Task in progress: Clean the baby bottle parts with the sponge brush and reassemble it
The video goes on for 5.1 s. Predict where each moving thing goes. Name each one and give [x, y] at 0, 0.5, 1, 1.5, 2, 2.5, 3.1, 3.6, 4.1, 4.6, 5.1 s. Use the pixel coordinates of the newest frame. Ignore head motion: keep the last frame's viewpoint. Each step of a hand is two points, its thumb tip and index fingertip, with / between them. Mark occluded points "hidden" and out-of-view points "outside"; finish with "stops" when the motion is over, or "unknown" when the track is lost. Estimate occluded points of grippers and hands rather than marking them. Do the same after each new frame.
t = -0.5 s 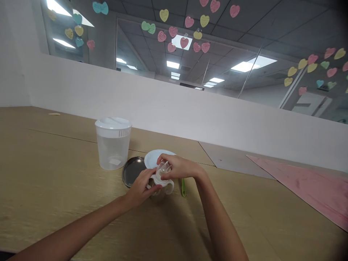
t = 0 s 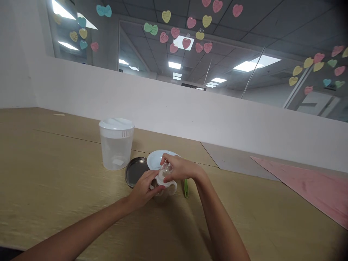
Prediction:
clear bottle cap: [166, 170] [166, 171] [165, 171] [170, 168] [176, 152] hidden hidden hidden [166, 167] stops
white screw ring: [163, 180] [163, 180] [163, 180] [163, 180] [163, 180] [163, 180] [165, 178] [168, 177] [176, 156] [178, 155] [163, 164]
clear silicone nipple: [166, 173] [166, 173] [166, 173] [166, 173] [166, 173] [166, 173] [168, 172] [168, 173] [177, 152] hidden hidden
left hand: [164, 186]/[164, 173] [165, 190]/[163, 171] [165, 191]/[164, 173] [166, 191]/[165, 176] [166, 191]/[165, 173] [166, 191]/[165, 172] [166, 190]/[165, 173] [166, 190]/[164, 168] [166, 190]/[162, 167] [158, 180]/[160, 169] [154, 174]/[161, 171]
right hand: [165, 183]/[161, 166] [166, 184]/[161, 166] [166, 185]/[161, 167] [168, 184]/[163, 166] [172, 162]/[173, 148] [165, 165]/[172, 166] [165, 184]/[167, 175] [165, 168]/[171, 170] [180, 149]/[176, 147] [180, 148]/[178, 147] [169, 157]/[170, 164]

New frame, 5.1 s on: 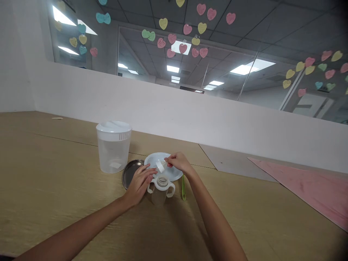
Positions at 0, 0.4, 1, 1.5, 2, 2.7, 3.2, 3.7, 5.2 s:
white screw ring: [160, 166] [167, 163] [173, 176] [177, 175] [182, 178] [188, 163] [176, 169] hidden [171, 215]
weighted bottle straw: [170, 165] [161, 166] hidden hidden hidden [173, 160] hidden hidden hidden
right hand: [166, 159]/[167, 166] [173, 157]/[172, 161] [161, 167]/[161, 165] [165, 166]/[165, 168] [168, 172]/[172, 173] [184, 154]/[183, 156] [172, 159]/[171, 161] [140, 166]/[140, 168] [212, 147]/[198, 156]

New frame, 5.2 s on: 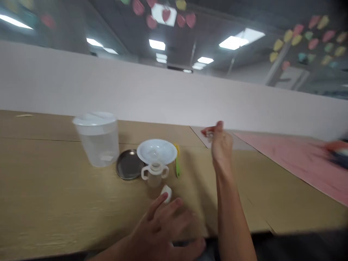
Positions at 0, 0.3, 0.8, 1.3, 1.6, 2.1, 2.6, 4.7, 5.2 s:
white screw ring: [166, 194] [134, 192] [135, 181] [150, 154] [150, 155] [153, 158] stops
clear silicone nipple: [210, 136] [197, 189] [183, 170] [166, 158] [161, 154] stops
left hand: [174, 209]/[178, 195] [160, 203]/[166, 191] [129, 197]/[146, 191] [150, 150]/[153, 141] [148, 154]/[155, 153] [127, 147]/[133, 141] [109, 140]/[79, 131] unknown
right hand: [202, 128]/[189, 138] [201, 176]/[188, 189] [187, 156]/[179, 170] [163, 151]/[163, 150] [162, 153]/[162, 152] [179, 149]/[178, 153] [181, 154]/[179, 157] [180, 159]/[177, 162] [179, 160]/[177, 162]

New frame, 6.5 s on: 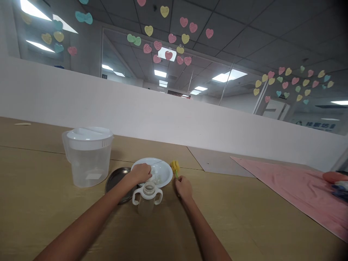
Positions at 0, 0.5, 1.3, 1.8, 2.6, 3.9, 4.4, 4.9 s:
weighted bottle straw: hidden hidden [157, 164] [157, 151] [154, 148] [134, 157] [114, 185] [112, 178]
yellow sponge brush with green handle: [177, 175] [178, 163] [173, 161] [172, 162] [158, 171] [165, 167] stops
left hand: [151, 174]/[149, 176] [151, 183]/[155, 184] [159, 164]/[159, 166] [159, 149]/[160, 147] [157, 146]/[154, 144] [140, 157]/[137, 159] [134, 155]/[133, 152] unknown
right hand: [177, 178]/[177, 183] [179, 171]/[178, 173] [175, 172]/[173, 172] [174, 173]/[173, 172] [167, 179]/[165, 173] [172, 176]/[170, 173] stops

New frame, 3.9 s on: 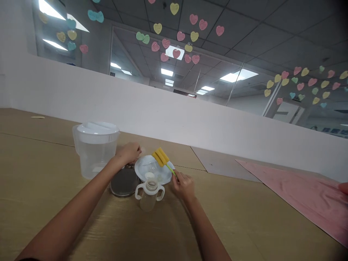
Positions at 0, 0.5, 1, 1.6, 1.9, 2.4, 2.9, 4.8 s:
clear bottle cap: hidden hidden hidden [155, 156] [159, 150] [160, 153] [157, 162] [128, 161]
weighted bottle straw: [139, 152] [119, 178] [115, 166] stops
yellow sponge brush with green handle: [168, 165] [167, 165] [168, 164] [172, 165] [173, 164] [168, 168] [171, 173] [170, 167]
left hand: [144, 153]/[141, 155] [138, 151]/[137, 148] unknown

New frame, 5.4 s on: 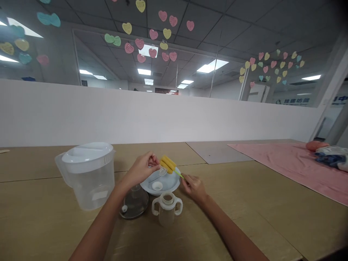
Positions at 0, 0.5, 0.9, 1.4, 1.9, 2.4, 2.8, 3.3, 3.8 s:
white screw ring: [157, 186] [157, 186] [157, 186] [159, 187] [159, 155] [163, 162] [150, 166] [136, 195] [136, 201]
clear silicone nipple: [162, 171] [150, 186] [138, 203] [138, 203] [138, 203] [138, 203] [138, 203] hidden hidden
yellow sponge brush with green handle: [176, 170] [176, 170] [176, 170] [176, 171] [179, 169] [178, 175] [183, 169] [179, 171] [178, 172]
left hand: [159, 165]/[154, 163] [135, 173]/[134, 171] [137, 189]/[140, 182] [160, 190]/[156, 192] [157, 155]/[157, 159] [164, 166]/[165, 156] [149, 169]/[151, 159] [137, 202]/[136, 191] [136, 206]/[141, 194]

